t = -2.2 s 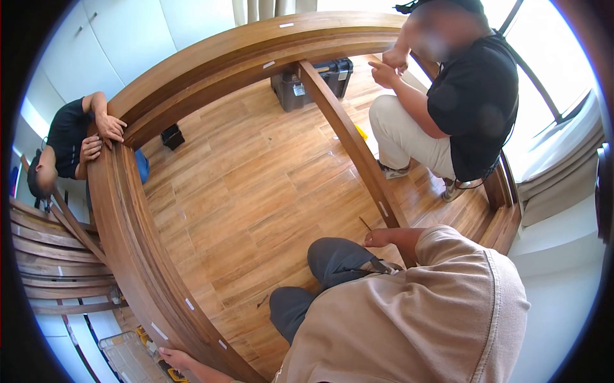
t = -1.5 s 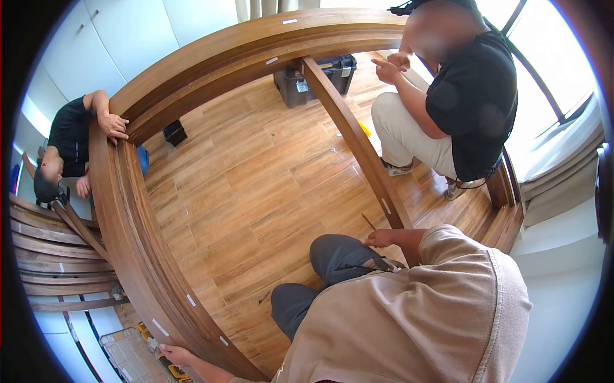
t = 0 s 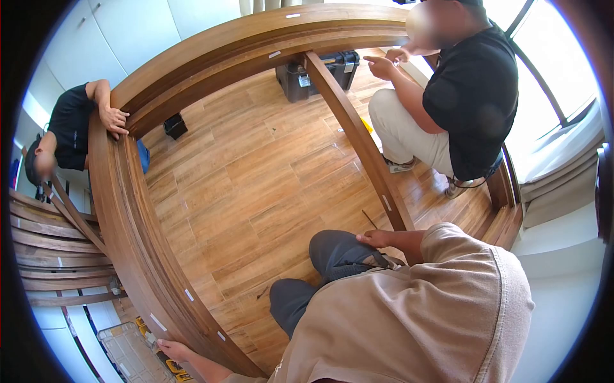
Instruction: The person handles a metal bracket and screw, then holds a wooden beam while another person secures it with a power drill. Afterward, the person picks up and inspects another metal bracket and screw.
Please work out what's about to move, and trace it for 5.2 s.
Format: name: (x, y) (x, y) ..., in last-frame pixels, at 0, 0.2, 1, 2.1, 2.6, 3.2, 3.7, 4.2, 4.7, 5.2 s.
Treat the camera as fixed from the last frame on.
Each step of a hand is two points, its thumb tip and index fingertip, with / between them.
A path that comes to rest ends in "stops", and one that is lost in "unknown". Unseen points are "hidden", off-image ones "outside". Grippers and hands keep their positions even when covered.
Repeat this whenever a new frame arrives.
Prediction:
left hand: (159, 341)/(158, 343) (159, 341)/(159, 344) (159, 342)/(159, 343) (172, 338)/(165, 346) (170, 300)/(165, 316) (170, 287)/(158, 298) (171, 290)/(162, 300) (168, 289)/(149, 305) (169, 290)/(146, 307) (168, 288)/(153, 302)
right hand: (357, 237)/(367, 243) (358, 237)/(365, 240) (360, 236)/(368, 241) (365, 213)/(370, 215) (370, 151)/(371, 152) (360, 144)/(373, 133) (360, 141)/(370, 131) (360, 149)/(371, 130) (362, 156)/(374, 134) (356, 159)/(367, 151)

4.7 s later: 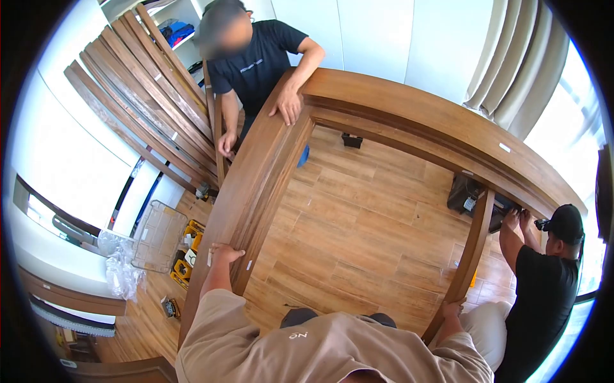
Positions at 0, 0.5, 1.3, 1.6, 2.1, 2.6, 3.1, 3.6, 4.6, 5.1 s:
small metal bracket: hidden hidden hidden hidden hidden (527, 250) (527, 250) (527, 250) (507, 273) (344, 317)
left hand: (242, 254)/(213, 243) (244, 254)/(222, 246) (321, 307)/(316, 298) (306, 308)/(302, 301) (307, 316)/(303, 308) (288, 335)/(286, 328) (290, 341)/(290, 334) (292, 344)/(292, 337) (291, 338)/(289, 331) (324, 354)/(333, 340)
right hand: (445, 304)/(467, 298) (440, 304)/(451, 304) (443, 306)/(468, 300) (441, 306)/(464, 300) (444, 307)/(467, 298) (432, 329)/(454, 318) (423, 340)/(445, 329) (466, 317)/(471, 310) (501, 309)/(496, 306) (343, 353)/(334, 350)

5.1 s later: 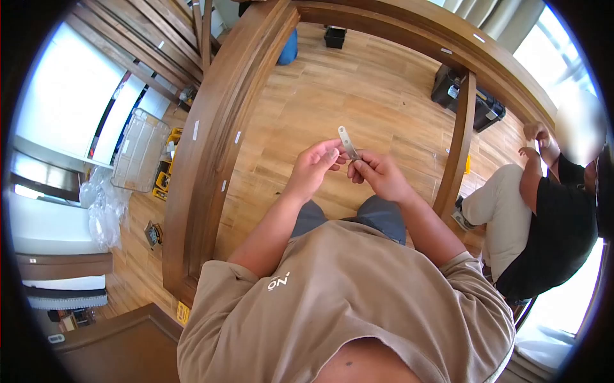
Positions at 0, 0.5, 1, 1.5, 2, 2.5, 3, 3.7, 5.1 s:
small metal bracket: (348, 145) (331, 164) (331, 165) (341, 178) (342, 175) (343, 184) (344, 189) (344, 190) (352, 192)
left hand: (337, 151)/(344, 142) (328, 160)/(329, 156) (328, 167)/(330, 160) (336, 182)/(344, 171) (348, 195)/(346, 173) (352, 198)/(349, 189) (350, 202)/(347, 192) (350, 204)/(347, 194) (360, 188)/(361, 186)
right hand: (358, 160)/(346, 160) (346, 174)/(339, 163) (343, 176)/(340, 171) (352, 174)/(356, 173) (360, 184)/(366, 174) (365, 193)/(373, 185) (361, 199)/(369, 190) (361, 200)/(368, 190) (366, 218)/(372, 173)

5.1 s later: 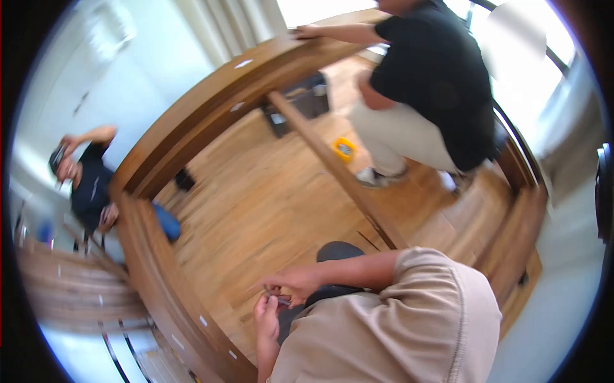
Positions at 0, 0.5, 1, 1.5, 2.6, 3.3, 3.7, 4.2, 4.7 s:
small metal bracket: (277, 296) (267, 273) (264, 227) (324, 218) (310, 216) (308, 217) (310, 221) (309, 221) (305, 220)
left hand: (270, 296)/(273, 291) (271, 299)/(275, 295) (264, 315)/(265, 316) (241, 298)/(242, 299) (238, 300)/(238, 301) (244, 307)/(244, 307) (244, 300)/(246, 301) (245, 305)/(247, 306) (245, 312)/(245, 312)
right hand: (295, 308)/(260, 286) (277, 287)/(254, 260) (273, 246)/(259, 219) (322, 231)/(323, 208) (311, 233)/(311, 211) (310, 234)/(309, 211) (310, 235)/(311, 215) stops

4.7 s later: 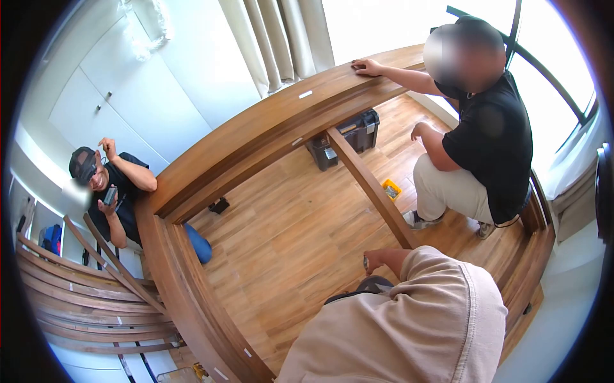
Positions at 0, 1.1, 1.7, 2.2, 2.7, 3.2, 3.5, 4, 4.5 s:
small metal bracket: (366, 262) (363, 258) (371, 263) (362, 255) (366, 254) (350, 256) (317, 269) (308, 283) (328, 294)
right hand: (368, 277)/(367, 260) (365, 273)/(365, 247) (373, 278)/(373, 261) (363, 269)/(363, 243) (367, 271)/(369, 245) (353, 270)/(351, 245) (327, 287)/(313, 257) (322, 300)/(304, 271) (333, 290)/(330, 281)

